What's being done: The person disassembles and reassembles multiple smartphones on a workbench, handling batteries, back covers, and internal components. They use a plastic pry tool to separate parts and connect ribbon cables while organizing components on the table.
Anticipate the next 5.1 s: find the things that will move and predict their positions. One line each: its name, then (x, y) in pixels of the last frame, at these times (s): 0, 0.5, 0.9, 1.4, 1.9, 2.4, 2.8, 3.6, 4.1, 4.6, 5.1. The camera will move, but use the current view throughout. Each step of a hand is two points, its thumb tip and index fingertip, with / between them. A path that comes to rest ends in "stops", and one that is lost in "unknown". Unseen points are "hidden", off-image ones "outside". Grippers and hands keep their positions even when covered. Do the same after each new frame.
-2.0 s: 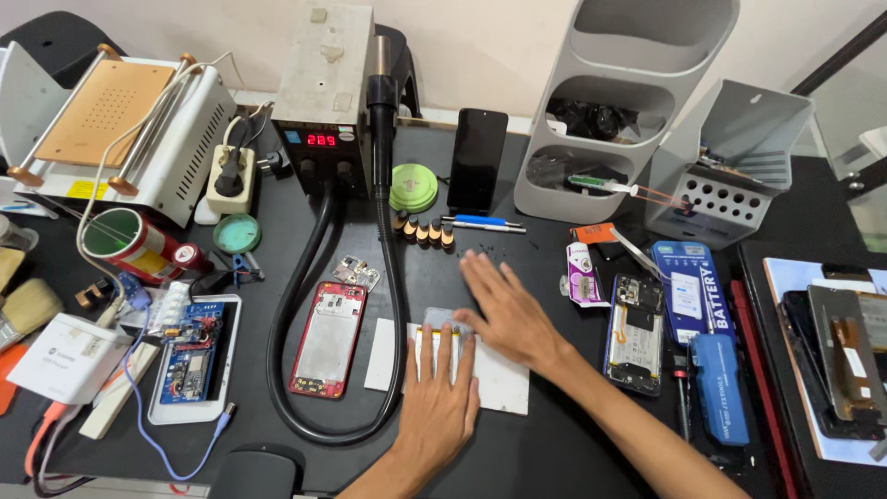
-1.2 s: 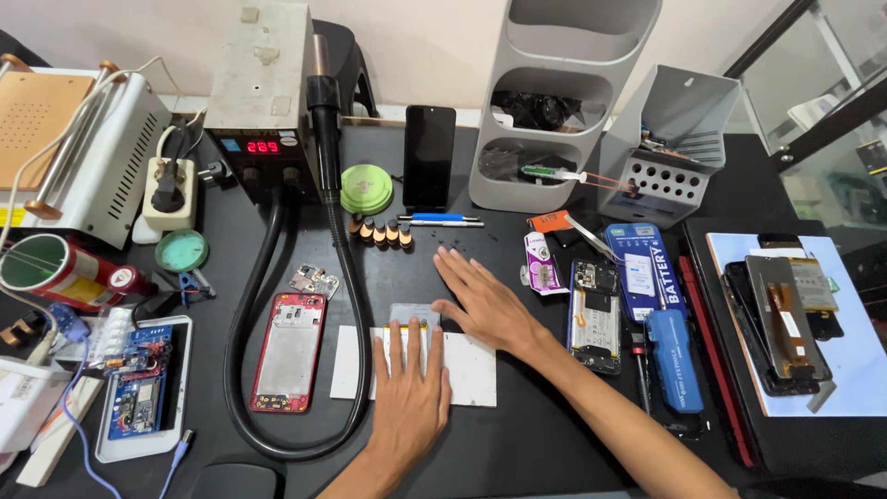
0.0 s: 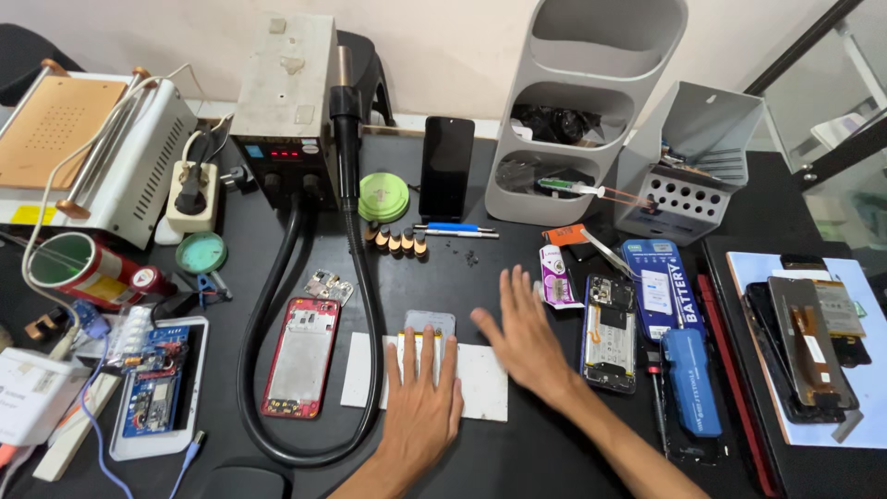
left hand: (455, 384)/(446, 338) (456, 383)/(446, 337) (455, 384)/(445, 338) (456, 382)/(451, 341) (455, 379)/(452, 339) (455, 380)/(453, 339) (456, 381)/(452, 339) (456, 383)/(451, 337) (456, 384)/(452, 339) (459, 379)/(457, 338) (473, 372)/(470, 333)
right hand: (475, 313)/(510, 271) (458, 325)/(482, 270) (446, 319)/(469, 268) (478, 340)/(503, 286) (467, 314)/(476, 267) (458, 339)/(474, 286) (445, 315)/(455, 268) (451, 310)/(462, 263) (451, 320)/(461, 277) (483, 341)/(488, 296) (569, 373)/(600, 330)

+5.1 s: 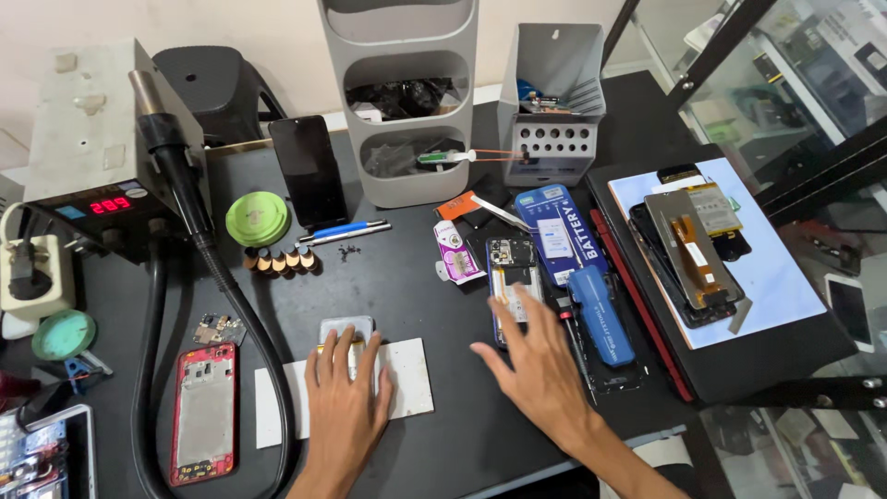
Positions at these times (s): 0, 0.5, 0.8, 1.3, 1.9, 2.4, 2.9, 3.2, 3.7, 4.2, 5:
grey phone back cover with battery: (346, 340) (360, 340) (374, 331) (380, 308) stops
opened blue smartphone: (514, 288) (528, 294) (529, 295) (525, 296) (540, 285) (542, 288) (410, 388) (382, 410) (375, 404) (382, 402) (357, 427)
white rectangular pad: (344, 392) (344, 392) (344, 392) (344, 392) (348, 390) (382, 378) stops
left hand: (385, 373)/(373, 334) (383, 352)/(355, 316) (391, 346)/(387, 302) (396, 338)/(425, 302) (395, 425)/(394, 359) (426, 416)/(416, 352) (349, 415)/(361, 379) (344, 416)/(355, 382) (360, 475)/(376, 393) (380, 462)/(431, 390) (355, 471)/(394, 437)
right hand: (475, 347)/(497, 296) (499, 346)/(541, 286) (501, 343)/(542, 284) (511, 348)/(558, 270) (535, 332)/(576, 255) (546, 342)/(561, 273) (426, 454)/(424, 370) (395, 470)/(386, 395) (378, 453)/(383, 374) (446, 386)/(442, 330) (432, 383)/(443, 316)

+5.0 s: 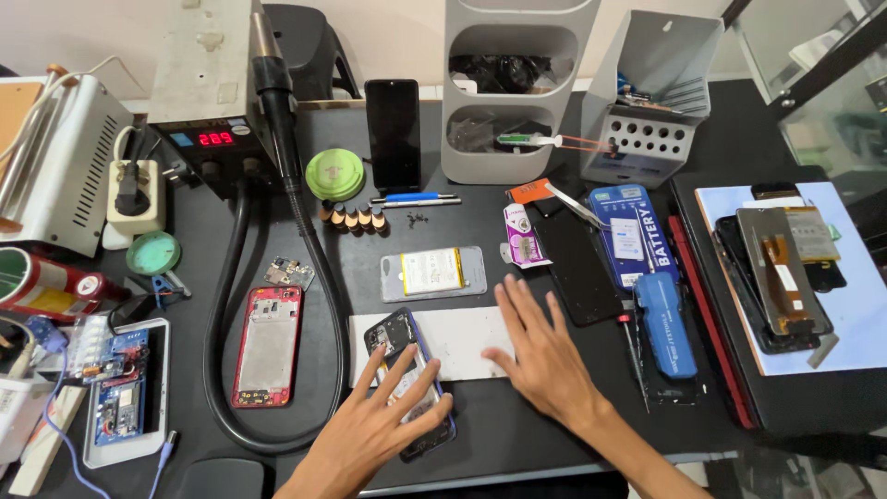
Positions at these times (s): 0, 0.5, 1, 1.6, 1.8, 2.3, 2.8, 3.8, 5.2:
opened blue smartphone: (409, 381) (452, 356) stops
thin silver pry tool: (420, 204) (420, 204) (420, 204) (420, 204) (420, 204) (416, 204) (499, 221) (525, 404) (554, 411)
left hand: (400, 422)/(444, 395) (438, 393)/(489, 363) (444, 407)/(509, 354) (498, 378)/(511, 349) (494, 376)/(500, 347) (467, 454)/(475, 352) (479, 442)/(481, 354) (482, 436)/(465, 347) (474, 387)/(433, 317)
right hand: (485, 351)/(504, 288) (531, 367)/(528, 326) (725, 327)/(739, 307) (553, 339)/(549, 327) (492, 271)/(490, 257) (446, 215)/(448, 205) (502, 225)/(512, 220) (514, 405)/(522, 396) (521, 385)/(525, 376)

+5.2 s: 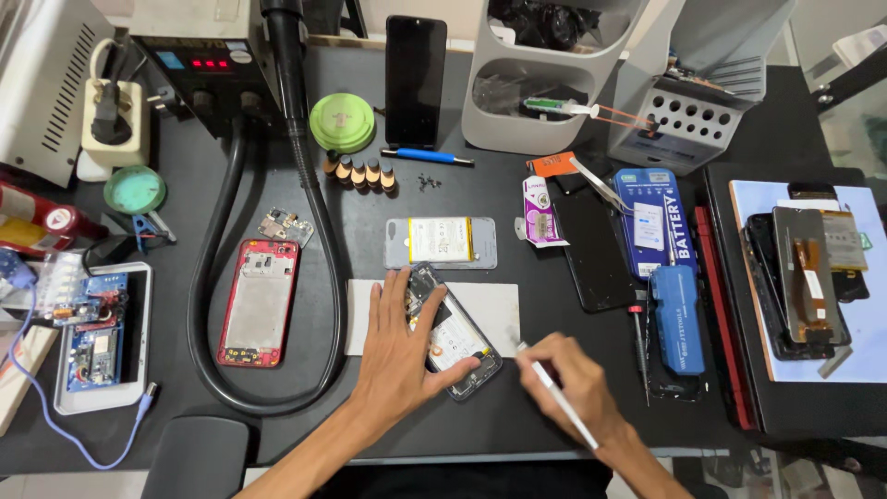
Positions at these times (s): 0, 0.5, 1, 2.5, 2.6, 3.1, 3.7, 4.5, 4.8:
opened blue smartphone: (450, 333) (451, 332) (448, 316) (447, 239) stops
thin silver pry tool: (557, 395) (538, 305) (563, 321) stops
stack of phone screens with orange flex cable: (804, 281) (804, 281) (804, 281) (824, 245) (834, 243) outside (876, 247) (823, 287) (823, 287)
blue handheld rotary tool: (676, 319) (676, 319) (676, 319) (676, 319) (676, 319) (676, 319) (676, 319) (676, 254) (668, 238)
left hand: (476, 363)/(439, 287) (475, 355)/(440, 286) (455, 337)/(428, 280) (597, 311)/(597, 252) (594, 312)/(596, 254) (582, 311)/(583, 259) (580, 316)/(582, 265) (522, 336)/(524, 301) (484, 337)/(482, 307)
right hand: (524, 365)/(529, 356) (554, 341)/(527, 303) (467, 364)/(462, 295) (761, 273)/(846, 233) (771, 273)/(859, 234) (837, 275)/outside (764, 266)/(863, 227) (659, 258)/(702, 220) (654, 246)/(690, 202)

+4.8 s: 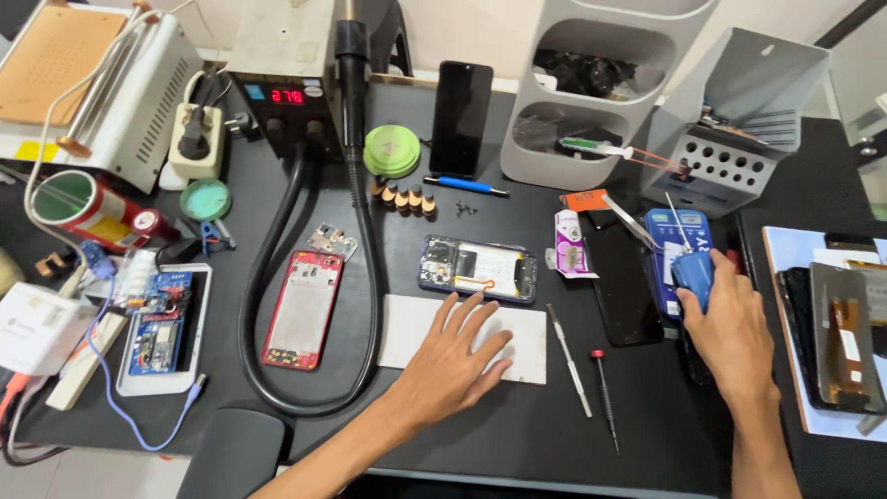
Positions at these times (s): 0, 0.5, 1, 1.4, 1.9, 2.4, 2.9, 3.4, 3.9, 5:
grey phone back cover with battery: (475, 270) (475, 270) (475, 270) (475, 270) (475, 270) (477, 272) (481, 269) (299, 290) (332, 294) (326, 297)
opened blue smartphone: (478, 270) (478, 270) (478, 270) (473, 272) (499, 223) (492, 236) (551, 227) (466, 263) stops
stack of phone screens with orange flex cable: (843, 341) (843, 341) (843, 341) (843, 341) (843, 341) (843, 341) (843, 341) (843, 341) (843, 341) outside
blue handheld rotary tool: (696, 284) (708, 303) stops
left hand: (505, 367)/(505, 337) (494, 374)/(498, 338) (492, 371)/(497, 340) (489, 366)/(496, 336) (493, 364)/(496, 334) (471, 298)/(467, 250) (476, 290)/(479, 233) (329, 292)/(282, 262) (327, 293)/(320, 262) (619, 328)/(603, 312)
right hand: (680, 291)/(719, 251) (549, 368)/(564, 321) (564, 343)/(580, 303) (493, 309)/(479, 245) (518, 267)/(518, 210) (518, 282)/(527, 223) (564, 268)/(587, 212) (483, 299)/(487, 250) (527, 298)/(526, 268) outside

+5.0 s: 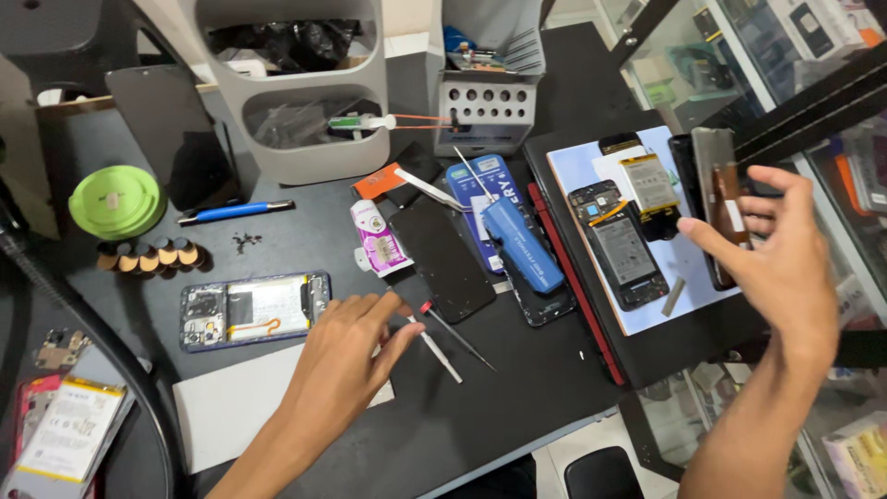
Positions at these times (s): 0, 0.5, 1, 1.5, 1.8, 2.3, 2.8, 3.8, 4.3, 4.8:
stack of phone screens with orange flex cable: (715, 201) (633, 230) (620, 243) (620, 243) (620, 243) (620, 243) (620, 243) (640, 222) (696, 184) (671, 196)
blue handheld rotary tool: (523, 245) (523, 245) (508, 237) (583, 224) (549, 249) (532, 256) (528, 263) stops
left hand: (418, 333)/(401, 319) (400, 330)/(384, 318) (394, 339)/(378, 327) (335, 353)/(322, 345) (330, 370)/(318, 356) (321, 386)/(307, 372) (307, 425)/(296, 416) (414, 364)/(405, 355) (449, 362)/(437, 354) (438, 362)/(432, 347)
right hand: (685, 229)/(758, 174) (606, 256)/(668, 201) (494, 262)/(515, 207) (581, 224)/(587, 188) (525, 263)/(552, 219) (503, 271)/(539, 220) (529, 268)/(568, 215) (616, 251)/(667, 195) (668, 221)/(725, 162) (643, 215)/(706, 163)

